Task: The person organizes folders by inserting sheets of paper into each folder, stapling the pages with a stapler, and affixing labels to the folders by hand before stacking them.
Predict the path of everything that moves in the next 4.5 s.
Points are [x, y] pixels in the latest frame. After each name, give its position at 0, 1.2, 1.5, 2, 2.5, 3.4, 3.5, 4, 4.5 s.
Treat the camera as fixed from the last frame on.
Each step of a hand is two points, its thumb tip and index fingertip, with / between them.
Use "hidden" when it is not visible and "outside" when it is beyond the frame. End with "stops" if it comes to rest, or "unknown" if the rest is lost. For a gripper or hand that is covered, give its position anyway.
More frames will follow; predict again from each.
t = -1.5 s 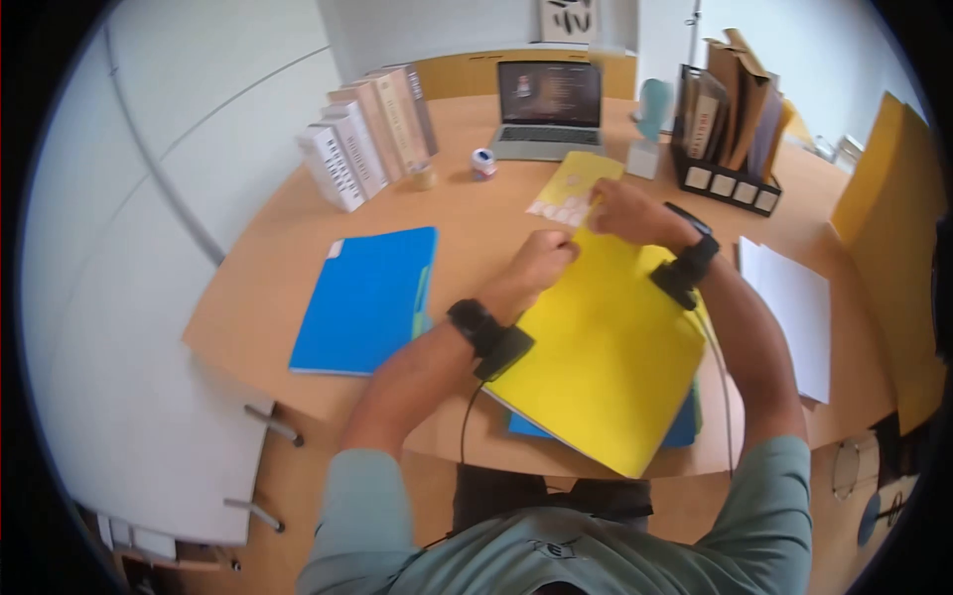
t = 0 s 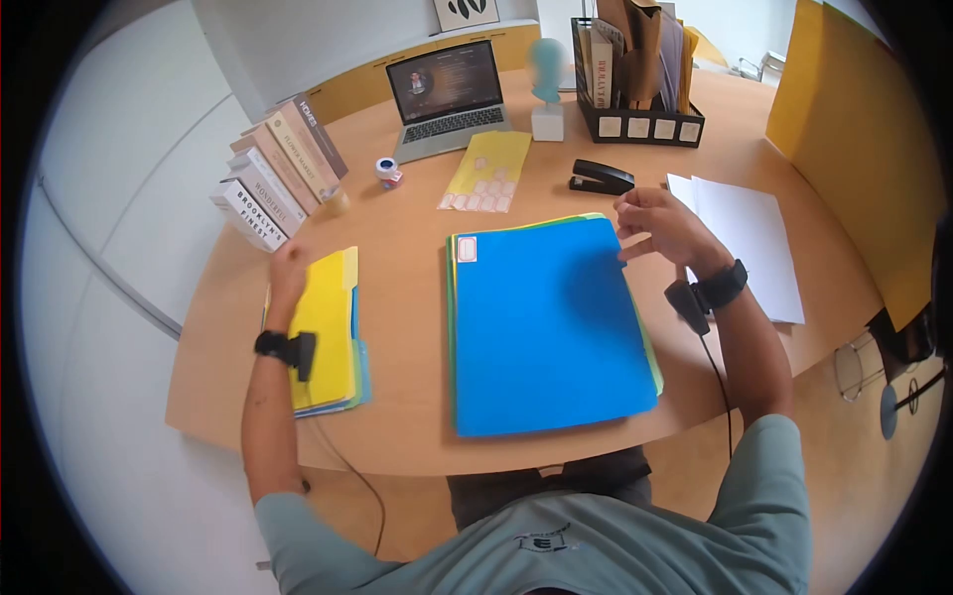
blue folder: [548, 324] [470, 318] [473, 319] [469, 323] [444, 326] [428, 332] stops
white paper sheets: hidden [726, 250] [740, 248] [745, 211] [573, 288] [553, 316] stops
left hand: [304, 246]/[305, 246] [437, 211]/[452, 215] [432, 206]/[446, 211] [433, 206]/[447, 212] [430, 206]/[445, 214] stops
right hand: [621, 207]/[618, 215] [719, 189]/[729, 181] [771, 239]/[775, 235] [794, 177]/[791, 180] [619, 231]/[617, 233] [612, 265]/[618, 278] stops

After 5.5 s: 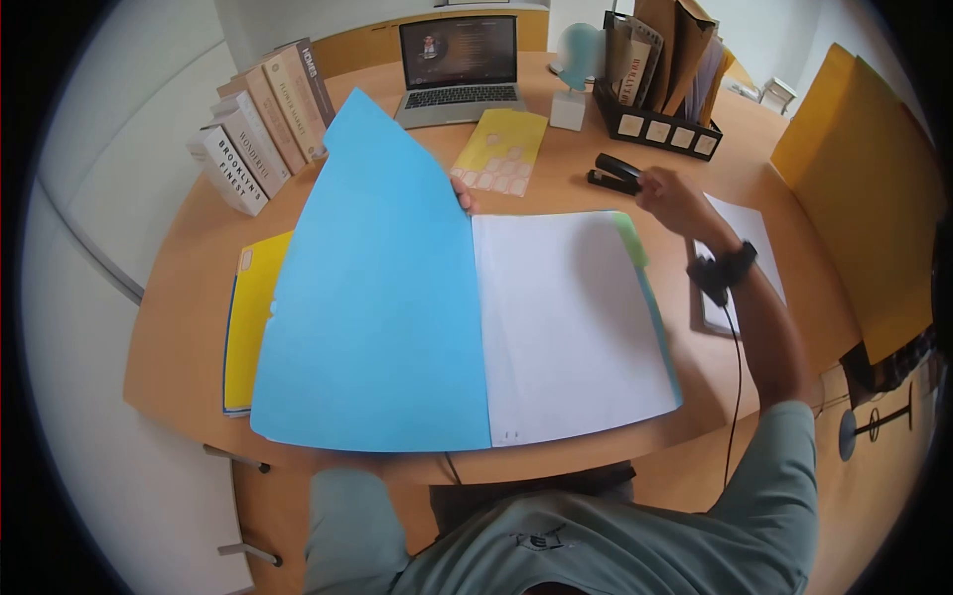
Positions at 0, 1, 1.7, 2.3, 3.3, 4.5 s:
blue folder: [451, 327] [460, 326] [459, 329] [461, 325] [577, 301] [545, 328]
black stapler: [618, 176] [532, 195] [541, 202] [539, 215] [632, 178] [632, 178]
left hand: [455, 173]/[466, 189] [462, 167]/[470, 184] [461, 168]/[469, 188] [463, 169]/[470, 189] [468, 189]/[459, 188] [452, 219]/[460, 222]
right hand: [645, 198]/[648, 182] [558, 196]/[542, 183] [562, 213]/[538, 196] [556, 222]/[548, 218] [634, 149]/[630, 139] [517, 186]/[516, 186]

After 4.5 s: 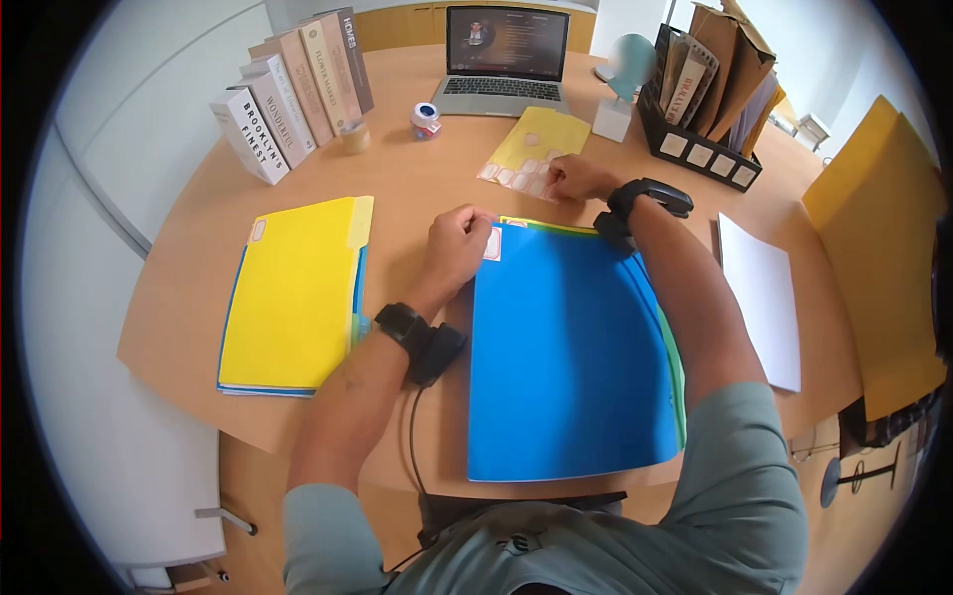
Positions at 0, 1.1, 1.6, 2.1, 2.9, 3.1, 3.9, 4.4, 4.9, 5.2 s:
blue folder: [569, 350] [634, 420] [439, 299] [292, 290] [276, 323] stops
green folder: [673, 379] [673, 379] [673, 379] [673, 379] [605, 354] [599, 342] [509, 333] [507, 336] [501, 339] [486, 338]
white paper sheets: hidden hidden hidden hidden hidden hidden [756, 308] [758, 300] [767, 265] [629, 320]
left hand: [485, 219]/[493, 223] [557, 243]/[557, 248] [332, 208]/[335, 223] [228, 268]/[232, 273] [579, 222]/[576, 232] [563, 214]/[566, 216] [512, 191]/[527, 188] [512, 192]/[527, 189] [511, 191]/[526, 191] [504, 192]/[520, 192]
right hand: [554, 192]/[552, 191] [588, 184]/[581, 176] [698, 143]/[676, 148] [743, 222]/[724, 224] [697, 260]/[681, 256] [711, 234]/[683, 232] [786, 295]/[799, 294] [798, 297]/[799, 296] [820, 245]/[813, 247] [695, 275]/[692, 283]

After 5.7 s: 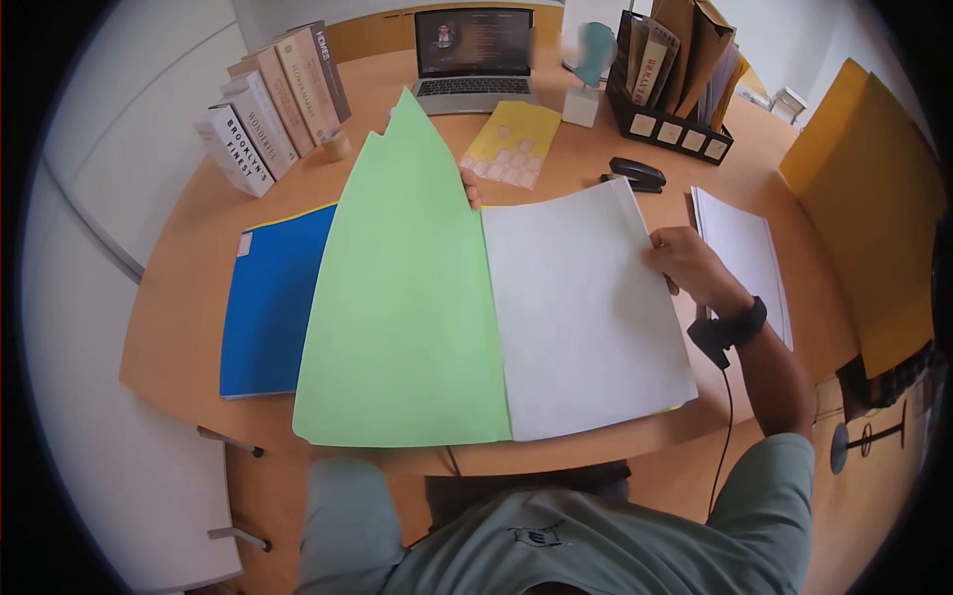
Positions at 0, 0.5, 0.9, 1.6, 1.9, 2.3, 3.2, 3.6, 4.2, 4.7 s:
green folder: [462, 320] [457, 319] [458, 320] [461, 318] [462, 316] [463, 315] [460, 322] [453, 323] [450, 323] [564, 300]
black stapler: [636, 174] [636, 174] [636, 174] [636, 174] [622, 173] [606, 161] [550, 196] [545, 210] [559, 188] [620, 179]
left hand: [468, 186]/[481, 187] [466, 185]/[479, 189] [467, 178]/[479, 184] [480, 171]/[491, 179] [486, 163]/[495, 173] [486, 160]/[495, 172] [483, 159]/[490, 173] [483, 162]/[489, 178] [475, 164]/[482, 181] [476, 193]/[473, 199]
right hand: [649, 256]/[651, 266] [639, 256]/[639, 265] [639, 261]/[639, 265] [649, 242]/[655, 224] [635, 169]/[628, 146] [614, 167]/[606, 147] [566, 207]/[547, 194] [566, 217]/[549, 203] [576, 192]/[562, 183] [625, 169]/[619, 162]

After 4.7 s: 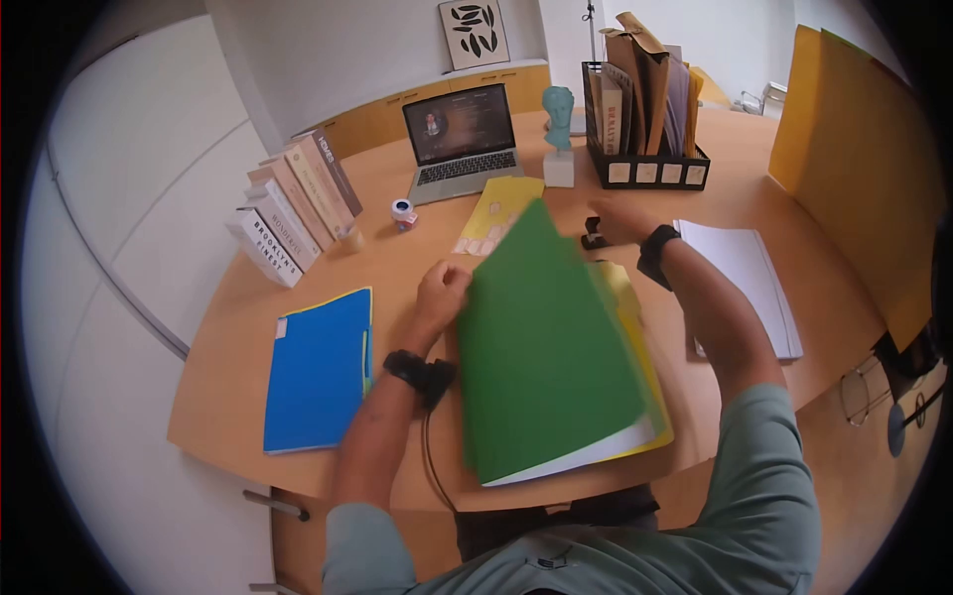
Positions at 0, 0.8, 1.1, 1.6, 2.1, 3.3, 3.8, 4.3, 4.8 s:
green folder: [548, 354] [521, 371] [524, 369] [512, 371] [565, 376] [301, 363] stops
yellow folder: [643, 364] [643, 364] [643, 364] [643, 364] [643, 364] [643, 364] [565, 375] [489, 377] [485, 374]
left hand: [465, 272]/[465, 277] [458, 285]/[459, 292] [452, 280]/[457, 282] [459, 272]/[463, 266] [521, 298]/[530, 301] [324, 289]/[329, 290] [506, 274]/[512, 271] [473, 268]/[487, 251] [456, 266]/[476, 250]
right hand: [600, 222]/[594, 217] [513, 252]/[519, 248] [512, 250]/[515, 245] [479, 253]/[481, 249] [529, 222]/[524, 220] [639, 244]/[628, 252] [630, 252]/[621, 256] [534, 249]/[517, 247] [763, 282]/[774, 285]

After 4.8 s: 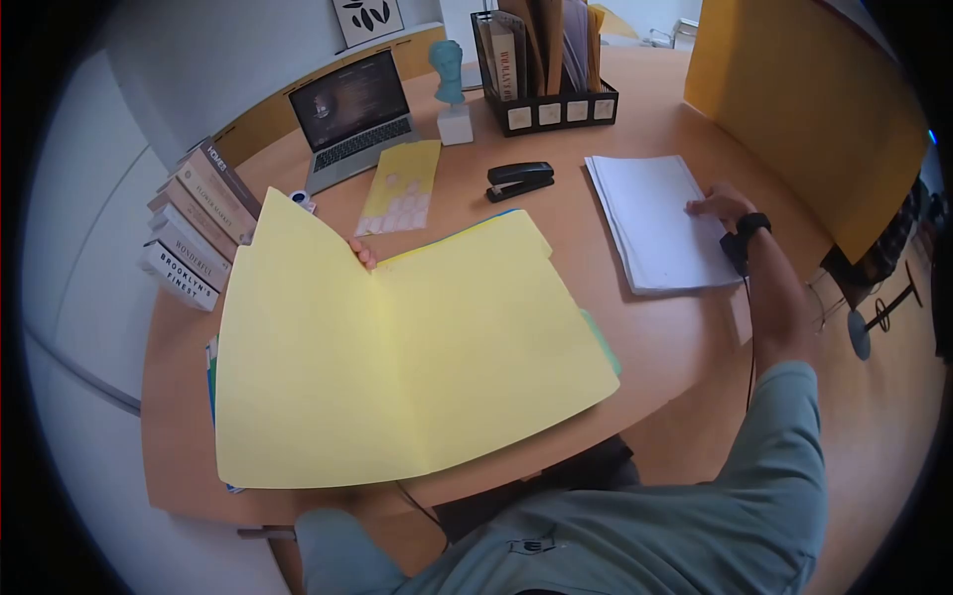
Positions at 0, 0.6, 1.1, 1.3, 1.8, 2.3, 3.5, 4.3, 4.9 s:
yellow folder: [410, 357] [395, 367] [375, 377] [378, 376] [370, 378] [335, 391] [314, 382] stops
white paper sheets: [660, 223] [679, 195] [668, 211] [668, 216] [674, 206] [603, 188] [482, 336] [476, 341] [477, 344]
left hand: [351, 250]/[369, 228] [341, 255]/[360, 233] [335, 258]/[356, 236] [334, 258]/[355, 236] [335, 258]/[357, 237] [329, 260]/[353, 241] [320, 272]/[345, 256] stops
right hand: [693, 208]/[706, 210] [723, 161]/[722, 158] [711, 185]/[709, 181] [711, 184]/[711, 181] [715, 175]/[719, 179] [652, 132]/[648, 148] [513, 268]/[536, 281] [524, 277]/[534, 273] [527, 281]/[535, 269]

